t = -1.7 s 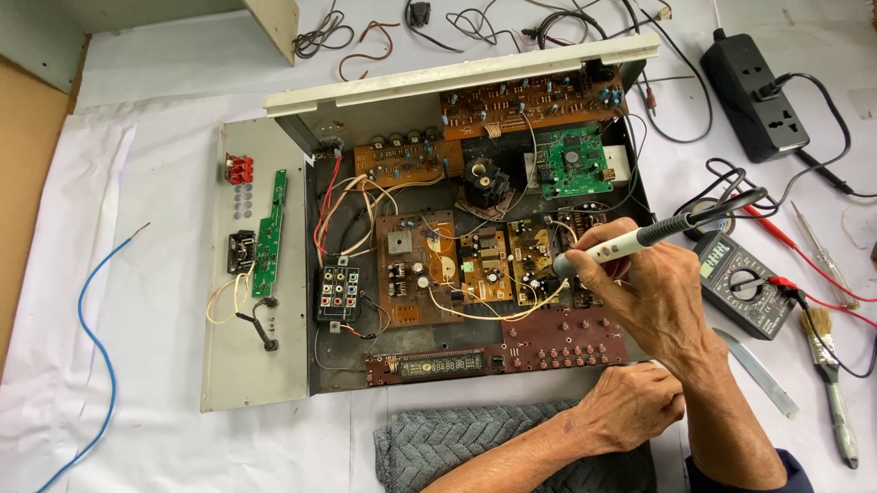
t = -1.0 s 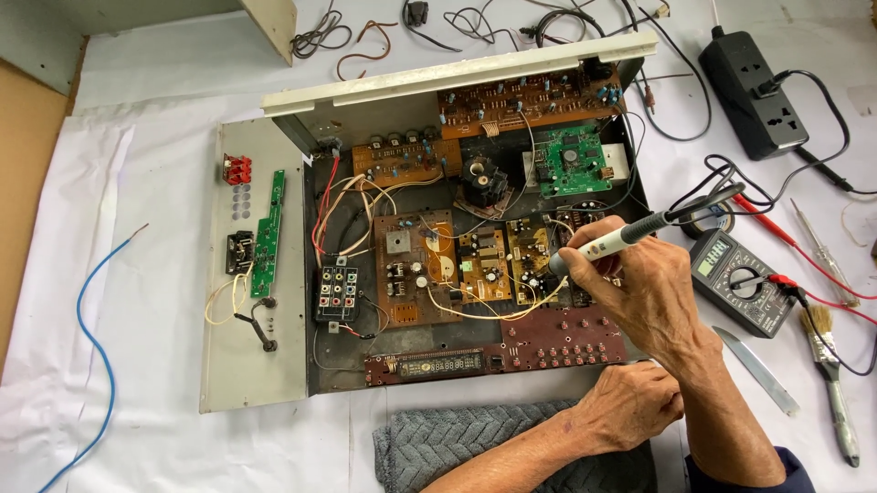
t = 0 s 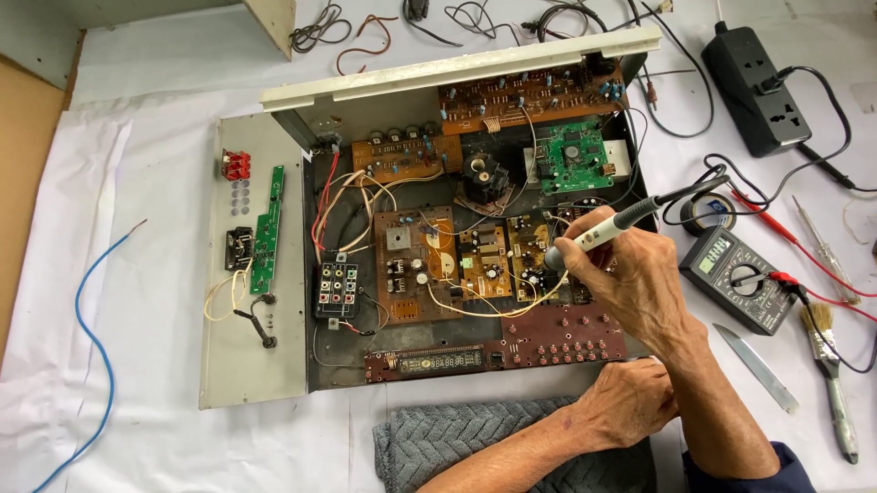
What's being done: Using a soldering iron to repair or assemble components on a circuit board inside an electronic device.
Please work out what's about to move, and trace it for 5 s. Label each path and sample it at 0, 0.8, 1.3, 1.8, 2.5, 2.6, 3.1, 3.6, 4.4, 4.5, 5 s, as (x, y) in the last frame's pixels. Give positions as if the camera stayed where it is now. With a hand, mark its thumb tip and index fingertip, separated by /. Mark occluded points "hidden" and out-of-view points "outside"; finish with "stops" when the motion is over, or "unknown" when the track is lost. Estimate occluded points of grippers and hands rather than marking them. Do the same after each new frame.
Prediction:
white and grey soldering iron: (598, 236) (603, 241) (618, 240) (602, 244) (601, 246) (599, 248) (594, 249) (594, 250) (593, 255) (591, 255) (586, 261)
left hand: (681, 393)/(655, 402) (681, 392)/(656, 401) (679, 392)/(657, 400) (675, 397)/(657, 403) (671, 396)/(655, 403) (670, 398)/(655, 403) (665, 399)/(653, 406) (667, 398)/(651, 406) (672, 394)/(655, 402) (671, 396)/(655, 403) (665, 398)/(650, 405)
right hand: (560, 244)/(572, 253) (566, 245)/(573, 251) (573, 240)/(579, 243) (558, 247)/(564, 245) (557, 248)/(559, 239) (555, 248)/(558, 239) (551, 250)/(551, 237) (551, 250)/(554, 239) (551, 256)/(549, 244) (550, 256)/(548, 245) (543, 264)/(541, 253)

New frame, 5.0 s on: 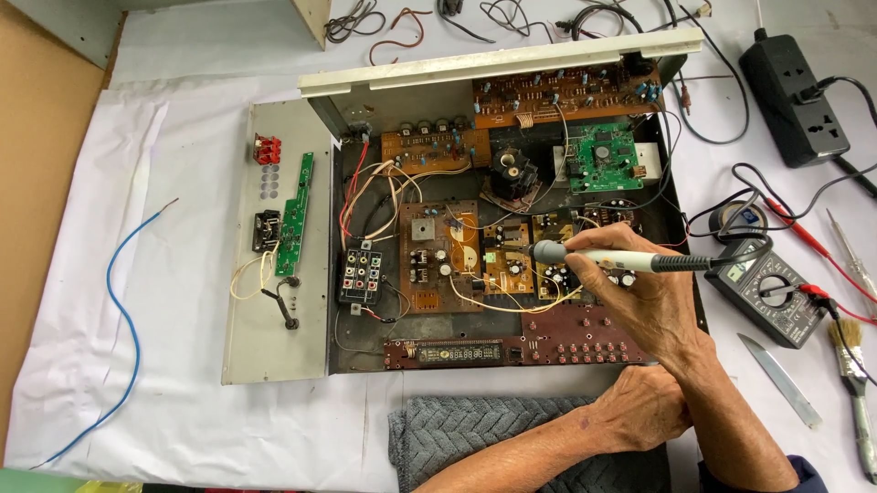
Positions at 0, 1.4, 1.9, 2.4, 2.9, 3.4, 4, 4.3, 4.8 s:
white and grey soldering iron: (617, 259) (613, 265) (608, 269) (603, 274) (598, 279) (599, 279) (641, 261) (629, 256) (615, 259)
left hand: (683, 405)/(668, 411) (685, 405)/(666, 412) (674, 406)/(657, 415) (673, 404)/(663, 418) (674, 408)/(660, 417) (674, 404)/(662, 417) (699, 394)/(675, 405) stops
right hand: (572, 260)/(570, 249) (572, 269)/(568, 267) (567, 268)/(564, 267) (562, 275)/(559, 273) (561, 279)/(557, 277) (561, 279)/(556, 277) (599, 255)/(598, 255) (592, 253)/(591, 253) (581, 261)/(579, 258)

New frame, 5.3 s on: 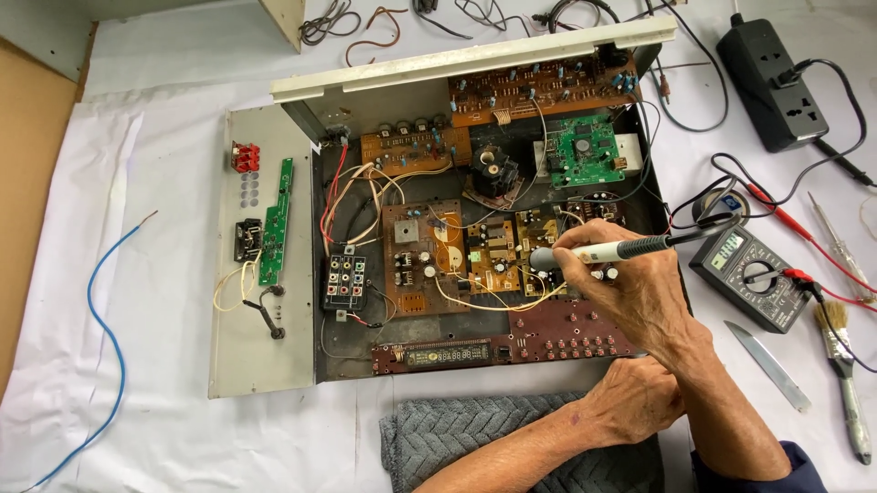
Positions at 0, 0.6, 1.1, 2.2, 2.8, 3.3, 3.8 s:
left hand: (687, 391)/(665, 396) (678, 392)/(656, 403) (672, 395)/(651, 406) (663, 394)/(649, 406) (657, 396)/(648, 410) (664, 397)/(653, 408) (686, 382)/(658, 395)
right hand: (562, 254)/(562, 253) (556, 258)/(555, 257) (555, 260)/(557, 259) (553, 258)/(554, 257) (551, 256)/(554, 258) (552, 258)/(553, 259) (573, 245)/(576, 241)

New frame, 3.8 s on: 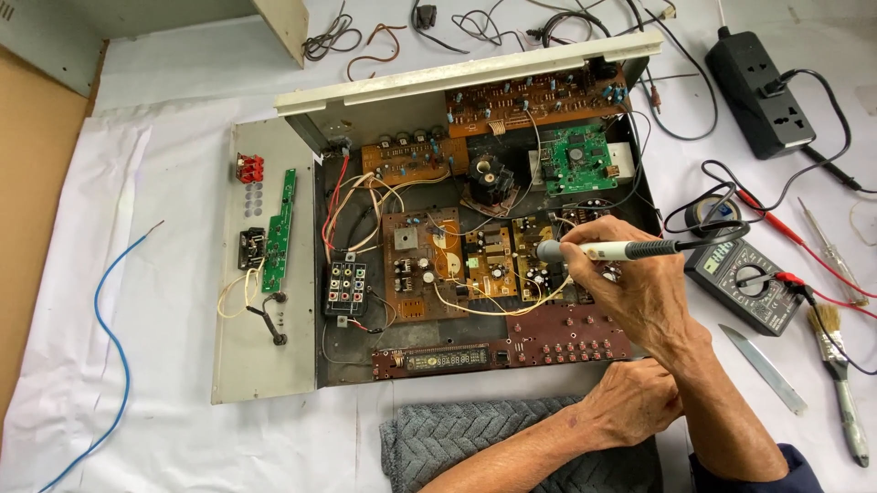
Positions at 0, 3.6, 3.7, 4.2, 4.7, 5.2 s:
white and grey soldering iron: (602, 251) (605, 238) (601, 246) (615, 231) (608, 231) (637, 225)
right hand: (567, 250)/(570, 246) (576, 241)/(576, 240) (573, 249)/(572, 247) (583, 229)/(580, 228) (571, 231)/(572, 224) (598, 223)/(600, 217)

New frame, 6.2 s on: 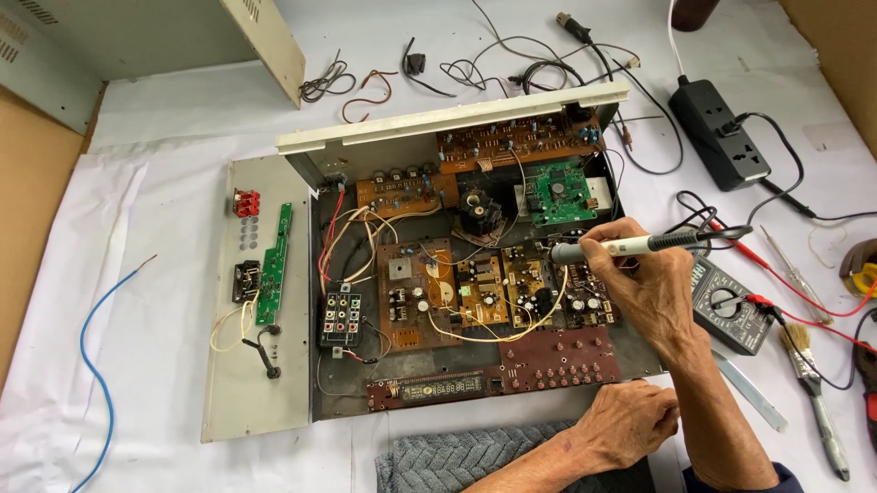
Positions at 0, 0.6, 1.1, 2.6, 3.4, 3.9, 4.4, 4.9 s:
white and grey soldering iron: (621, 246) (640, 240) (631, 239) (659, 221) (648, 216) (625, 220) stops
right hand: (587, 245)/(589, 249) (605, 236)/(607, 243) (601, 235)/(603, 244) (626, 213)/(626, 213) (619, 210)/(616, 203) (597, 218)/(595, 201) stops

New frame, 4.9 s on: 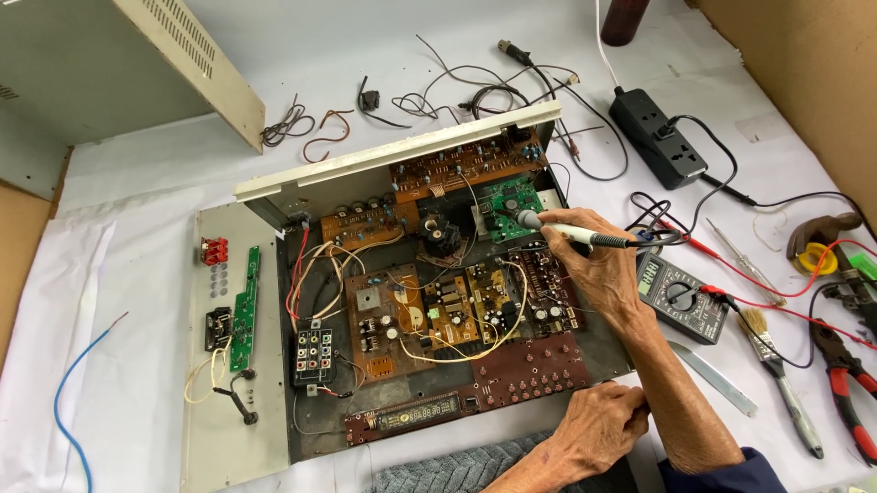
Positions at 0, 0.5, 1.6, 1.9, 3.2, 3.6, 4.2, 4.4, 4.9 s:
white and grey soldering iron: (570, 231) (570, 235) (592, 224) (590, 225) (585, 247) (627, 243) (609, 237) (603, 235) (600, 235)
right hand: (545, 231)/(541, 219) (545, 232)/(541, 223) (566, 222)/(562, 219) (566, 223)/(563, 218) (550, 231)/(560, 233) (595, 223)/(600, 230) (579, 217)/(584, 222) (572, 216)/(578, 220) (568, 217)/(572, 215)

